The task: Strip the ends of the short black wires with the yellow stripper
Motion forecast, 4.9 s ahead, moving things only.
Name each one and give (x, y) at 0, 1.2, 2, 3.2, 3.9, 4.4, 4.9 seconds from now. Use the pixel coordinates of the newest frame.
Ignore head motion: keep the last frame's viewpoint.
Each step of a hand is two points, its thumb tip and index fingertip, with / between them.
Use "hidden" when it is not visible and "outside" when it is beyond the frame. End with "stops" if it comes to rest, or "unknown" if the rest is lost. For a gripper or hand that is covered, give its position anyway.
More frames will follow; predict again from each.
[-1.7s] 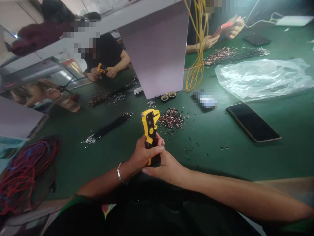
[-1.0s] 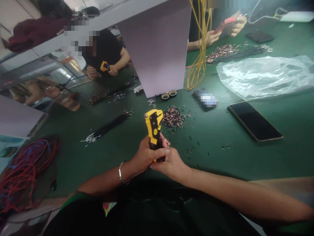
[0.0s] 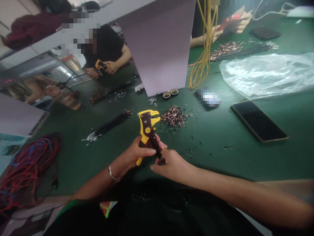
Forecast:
yellow and black wire stripper: (148, 131) (132, 133) (130, 134) (148, 125) (147, 127) (139, 122) (141, 125)
short black wire: hidden hidden hidden (163, 114) (169, 112) (163, 121) (158, 126)
left hand: (157, 152)/(159, 142) (139, 146)/(138, 138) (138, 149)/(138, 139) (154, 147)/(162, 137) (152, 151)/(160, 141) (146, 145)/(154, 133) (150, 148)/(156, 137)
right hand: (152, 168)/(151, 158) (158, 132)/(158, 133) (156, 136)/(158, 139) (166, 116)/(168, 116) (173, 108)/(174, 111) (163, 119)/(163, 121) (157, 127)/(156, 129)

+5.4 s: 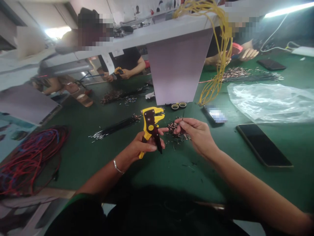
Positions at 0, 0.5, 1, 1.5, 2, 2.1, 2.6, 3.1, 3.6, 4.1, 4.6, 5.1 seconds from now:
yellow and black wire stripper: (151, 128) (153, 130) (156, 135) (157, 136) (157, 137) (157, 137) (157, 136) (154, 133) (155, 135) (158, 139) stops
short black wire: (183, 117) (172, 137) (171, 141) (171, 141) (170, 142) (169, 142) (169, 142) (168, 137) (179, 127) (177, 129) stops
left hand: (156, 150)/(162, 135) (159, 150)/(163, 136) (161, 154)/(166, 140) (162, 154)/(164, 143) (164, 153)/(164, 146) (165, 153)/(163, 146) (164, 149)/(160, 147) (164, 147)/(161, 143) (158, 155)/(164, 143) (159, 160)/(166, 149) (161, 159)/(164, 151) (163, 156)/(163, 152)
right hand: (178, 123)/(175, 123) (173, 134)/(177, 143) (172, 139)/(174, 144) (170, 140)/(173, 145) (170, 141)/(172, 147) (170, 142)/(173, 147) (168, 142)/(172, 147) (168, 136)/(170, 142) (182, 128)/(182, 130) (179, 130)/(179, 134) stops

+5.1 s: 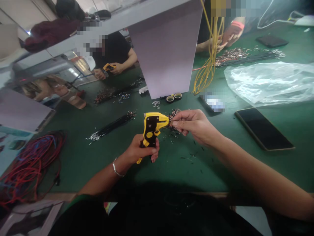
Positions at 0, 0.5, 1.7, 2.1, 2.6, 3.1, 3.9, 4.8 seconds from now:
yellow and black wire stripper: (150, 134) (147, 131) (138, 122) (137, 122) (140, 121) (148, 127) (150, 131) (152, 133)
short black wire: (169, 121) (171, 121) (170, 138) (169, 139) (172, 127) (175, 121) (168, 131) (166, 134)
left hand: (158, 152)/(158, 148) (154, 152)/(157, 142) (147, 142)/(153, 130) (148, 140)/(153, 130) (148, 140)/(153, 129) (153, 146)/(159, 129) (156, 151)/(162, 134) (160, 150)/(161, 140)
right hand: (171, 124)/(173, 126) (172, 122)/(172, 126) (169, 135)/(169, 140) (168, 134)/(168, 140) (172, 124)/(173, 130) (175, 120)/(176, 127) (169, 130)/(170, 138) (167, 133)/(167, 142)

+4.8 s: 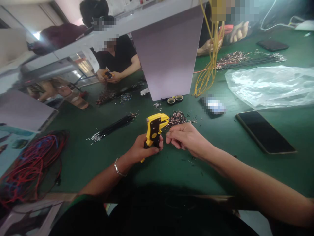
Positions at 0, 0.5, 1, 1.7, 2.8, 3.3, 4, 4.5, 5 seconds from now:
short black wire: (167, 136) (165, 138) (168, 133) (176, 121) (171, 124) (172, 125) (172, 124) (170, 124) hidden
left hand: (161, 151)/(162, 142) (161, 147)/(158, 144) (157, 150)/(160, 136) (154, 152)/(162, 133) (155, 159)/(164, 146) (158, 157)/(161, 149) (160, 154)/(159, 150) (159, 150)/(158, 148) (160, 147)/(157, 145)
right hand: (168, 135)/(168, 143) (165, 136)/(167, 144) (170, 131)/(170, 135) (177, 121)/(177, 125) (174, 125)/(176, 130) (173, 125)/(175, 130) (173, 123)/(174, 129) (170, 125)/(171, 127) (165, 138)/(171, 142)

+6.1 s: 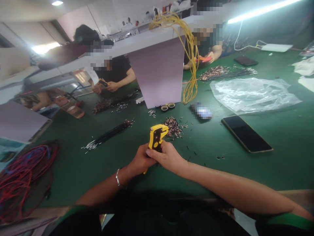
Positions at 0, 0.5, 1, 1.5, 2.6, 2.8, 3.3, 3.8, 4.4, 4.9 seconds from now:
yellow and black wire stripper: (156, 143) (158, 141) (159, 138) (147, 136) (131, 139) (131, 141) (132, 142) (133, 144) (149, 142) (154, 146)
short black wire: hidden hidden hidden hidden hidden hidden hidden (160, 129) (177, 135) (175, 137)
left hand: (163, 158)/(160, 153) (162, 163)/(161, 155) (159, 170)/(163, 151) (144, 165)/(156, 146) (133, 162)/(139, 143) (133, 163)/(140, 144) (133, 168)/(141, 147) (132, 170)/(143, 147) (146, 168)/(161, 144) (148, 171)/(165, 150)
right hand: (147, 151)/(153, 154) (148, 149)/(151, 151) (149, 145)/(152, 147) (143, 154)/(150, 150) (157, 132)/(156, 131) (156, 132)/(156, 130) (156, 134)/(154, 131) (162, 129)/(162, 128) (178, 136)/(177, 138) (179, 137)/(176, 141)

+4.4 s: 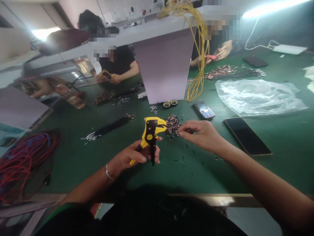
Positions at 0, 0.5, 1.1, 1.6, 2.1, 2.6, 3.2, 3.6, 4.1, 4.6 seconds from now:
yellow and black wire stripper: (150, 137) (155, 142) (154, 144) (154, 144) (153, 145) (150, 136) (142, 130) (145, 130) (139, 129) (149, 131)
short black wire: (179, 132) (177, 134) (175, 136) (174, 136) (174, 135) (177, 136) (174, 139) (170, 150) (171, 146) (174, 142)
left hand: (146, 163)/(162, 140) (148, 165)/(165, 146) (149, 167)/(163, 154) (153, 165)/(159, 159) (157, 162)/(157, 158) (152, 157)/(157, 148) (146, 150)/(153, 137) (149, 154)/(156, 141) (145, 150)/(150, 138) (150, 140)/(144, 128)
right hand: (180, 133)/(178, 136) (180, 135)/(177, 138) (179, 137)/(177, 141) (179, 138)/(177, 141) (178, 137)/(175, 140) (178, 136)/(176, 139) (177, 141)/(175, 145) (172, 150)/(170, 155) (174, 146)/(173, 151) (176, 144)/(175, 148)

